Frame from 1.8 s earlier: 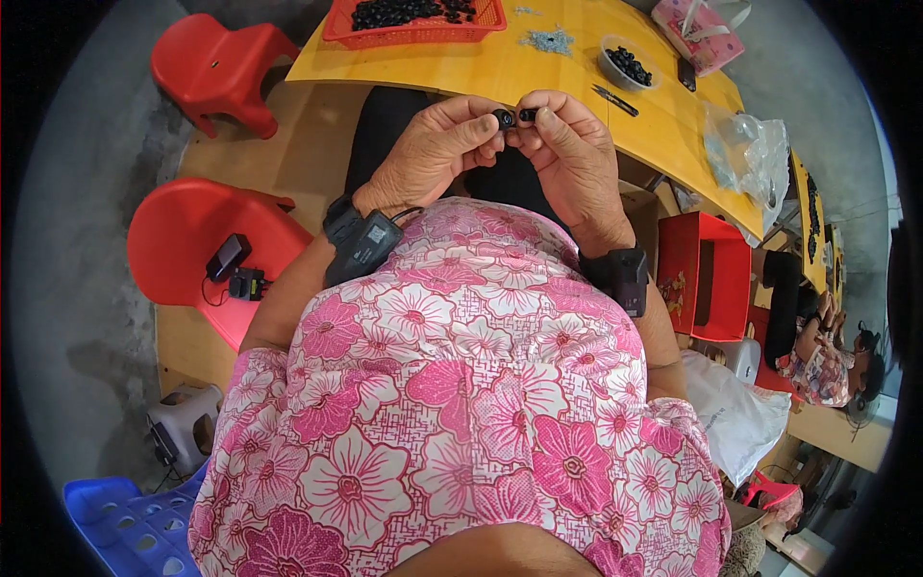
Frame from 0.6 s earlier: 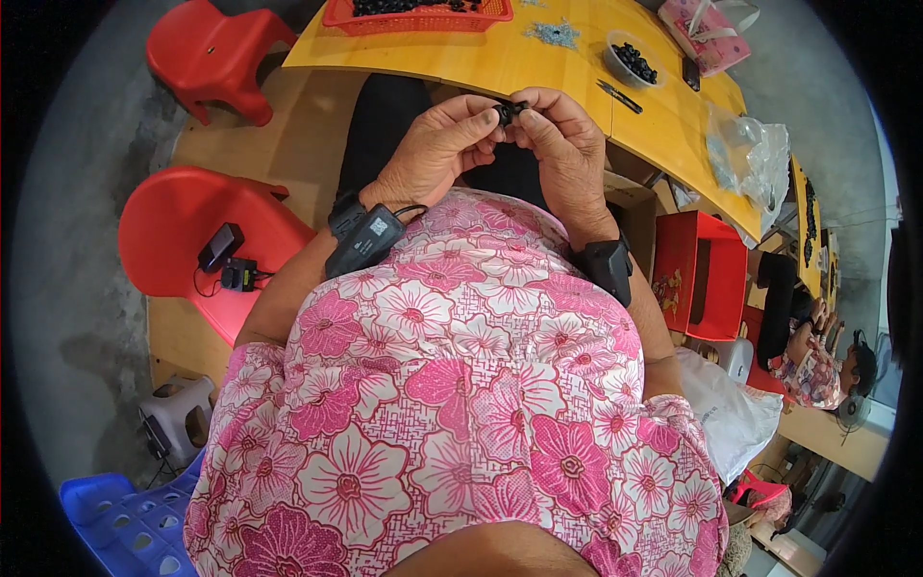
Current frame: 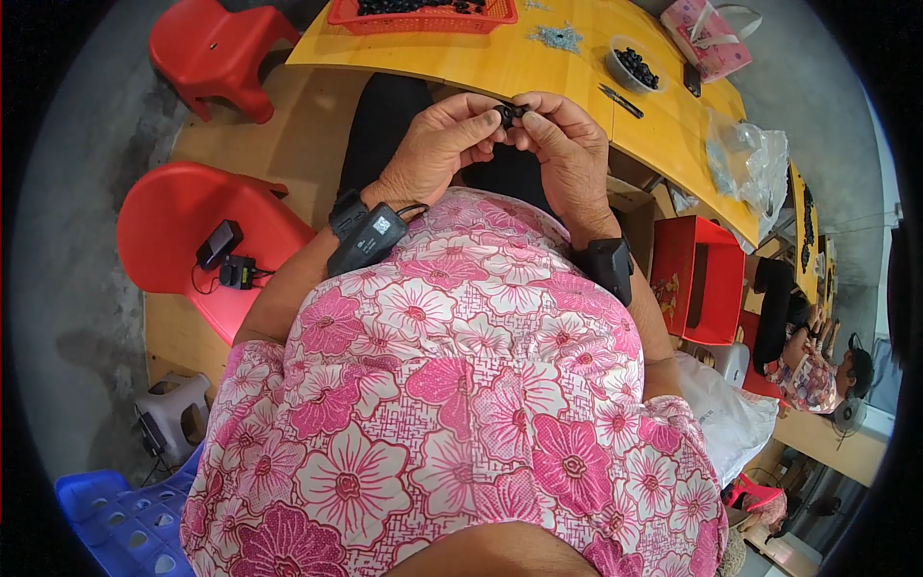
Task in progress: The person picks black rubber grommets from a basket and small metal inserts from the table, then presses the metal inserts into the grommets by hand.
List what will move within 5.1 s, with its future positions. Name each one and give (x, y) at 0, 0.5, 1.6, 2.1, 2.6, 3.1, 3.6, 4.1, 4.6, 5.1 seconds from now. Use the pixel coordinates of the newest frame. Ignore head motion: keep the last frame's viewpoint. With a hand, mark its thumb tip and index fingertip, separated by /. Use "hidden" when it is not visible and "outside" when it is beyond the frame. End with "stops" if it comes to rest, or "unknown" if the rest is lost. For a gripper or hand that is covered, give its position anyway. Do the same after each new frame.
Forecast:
left hand: (486, 115)/(504, 112) (486, 118)/(502, 114) (488, 118)/(499, 117) (489, 119)/(498, 116) (488, 120)/(498, 118) (497, 130)/(504, 125) (501, 128)/(507, 123) (506, 124)/(509, 116) (500, 121)/(508, 119) (499, 123)/(507, 123)

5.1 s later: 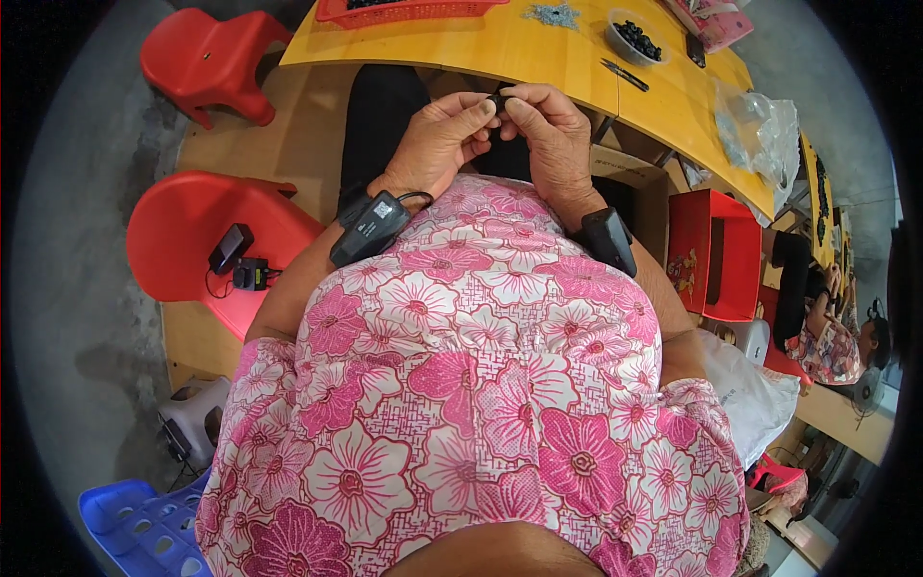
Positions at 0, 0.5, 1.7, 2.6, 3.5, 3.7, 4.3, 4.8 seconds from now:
left hand: (483, 107)/(493, 106) (481, 112)/(494, 110) (493, 118)/(503, 107) (485, 103)/(506, 98) (499, 119)/(503, 108) stops
right hand: (512, 106)/(504, 96) (515, 110)/(506, 102) (526, 107)/(501, 122) (532, 103)/(515, 121) (527, 111)/(515, 117) (526, 114)/(518, 114) (523, 113)/(513, 115) (527, 105)/(499, 126)

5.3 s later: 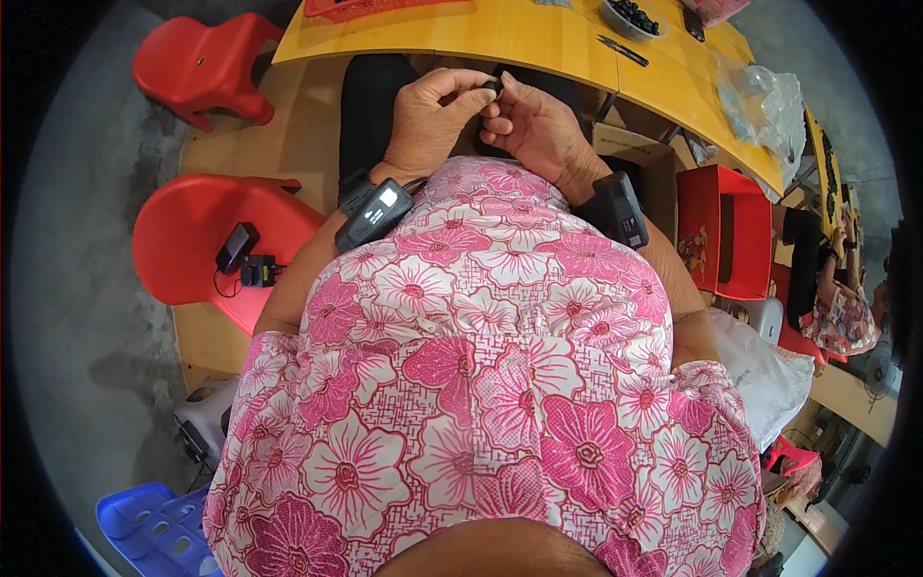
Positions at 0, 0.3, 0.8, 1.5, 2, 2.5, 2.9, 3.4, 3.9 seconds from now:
right hand: (512, 75)/(488, 97) (510, 76)/(485, 97) (510, 78)/(488, 99) (508, 80)/(488, 102) (509, 83)/(493, 96) (492, 93)/(470, 102) (492, 86)/(473, 98) (506, 78)/(485, 94) (494, 89)/(479, 102)

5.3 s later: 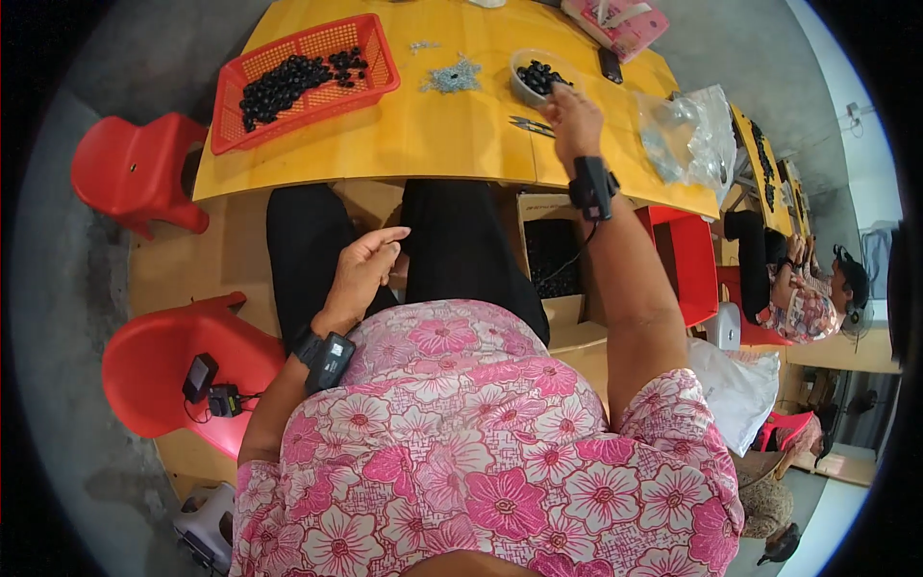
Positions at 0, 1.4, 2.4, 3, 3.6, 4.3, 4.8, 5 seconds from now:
round black grommet: hidden (239, 103) (309, 196) (307, 214) (314, 188) (320, 168) stops
left hand: (396, 247)/(406, 234) (288, 213)/(297, 205) (302, 206)/(314, 201) (301, 213)/(314, 215) (305, 185)/(319, 192) (312, 165)/(321, 169) stops
right hand: (558, 91)/(553, 89) (241, 106)/(236, 102) (313, 194)/(306, 189) (306, 214)/(304, 214) (314, 194)/(312, 184) (378, 93)/(372, 76) (371, 90)/(373, 81) (375, 94)/(376, 85)

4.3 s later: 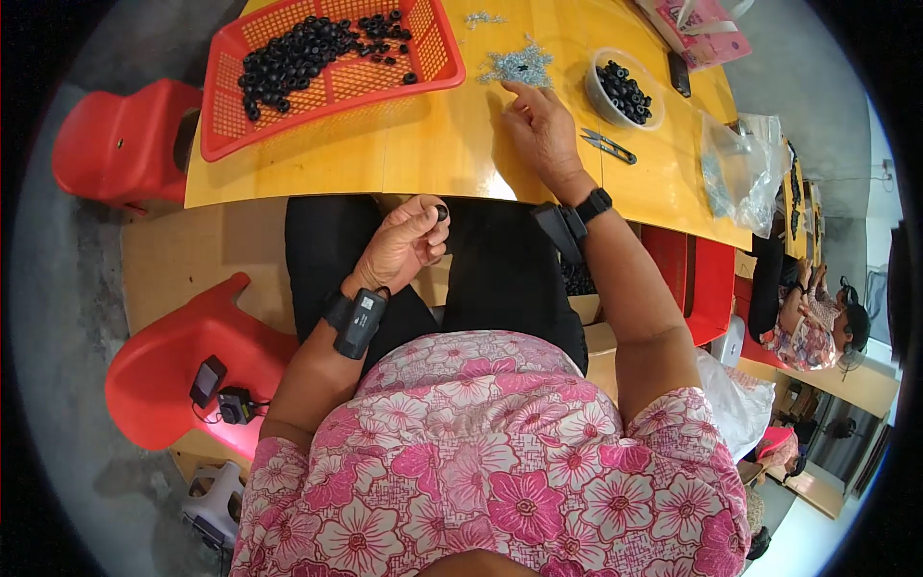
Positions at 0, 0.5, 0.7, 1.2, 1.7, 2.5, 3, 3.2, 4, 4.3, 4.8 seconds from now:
round black grommet: (441, 212) (440, 214) (440, 218) (437, 244) (409, 247) (412, 248) (404, 249) (394, 230) (410, 243) (444, 261) (392, 237)
small metal insert: hidden hidden hidden hidden hidden (414, 255) (403, 249) (395, 229) (413, 242) (446, 261) (393, 235)
left hand: (430, 208)/(440, 213) (430, 212)/(440, 214) (430, 216)/(439, 217) (428, 240)/(436, 245) (399, 248)/(407, 250) (413, 263)/(416, 258) (397, 249)/(407, 242) (383, 234)/(398, 225) (398, 250)/(413, 243) (430, 267)/(444, 261) (382, 241)/(397, 237)
right hand: (510, 113)/(506, 87) (501, 106)/(504, 94) (502, 111)/(504, 98) (493, 149)/(494, 147) (460, 197)/(454, 188) (419, 255)/(407, 239) (408, 250)/(395, 241) (395, 243)/(382, 228) (379, 51)/(369, 46) (407, 57)/(402, 47) (358, 64)/(354, 59)

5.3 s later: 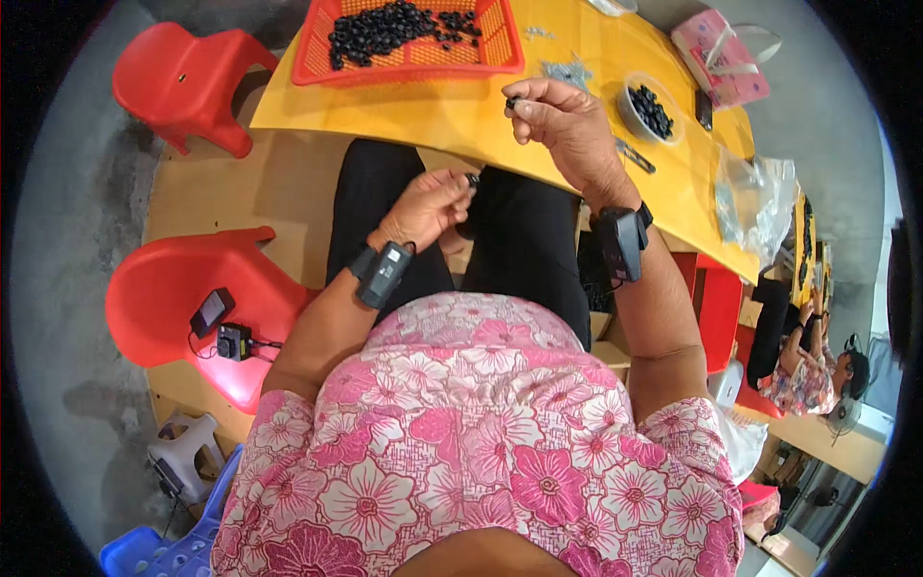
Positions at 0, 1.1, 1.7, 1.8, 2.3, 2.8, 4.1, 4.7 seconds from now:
round black grommet: (472, 180) (627, 404) (612, 383) (613, 382) (611, 379) (610, 372) (603, 352) (607, 352)
small black plug: (512, 102) (658, 406) (628, 388) (629, 385) (624, 384) (623, 378) (611, 351) (614, 353)
left hand: (458, 176)/(471, 175) (616, 417)/(627, 392) (599, 394)/(611, 371) (600, 394)/(611, 372) (601, 388)/(605, 374) (603, 385)/(604, 367) (596, 364)/(599, 344) (597, 359)/(601, 341)
right hand: (517, 104)/(506, 95) (668, 409)/(657, 400) (639, 390)/(628, 383) (638, 389)/(627, 381) (634, 387)/(626, 379) (623, 384)/(626, 378) (621, 355)/(616, 343) (628, 360)/(617, 353)

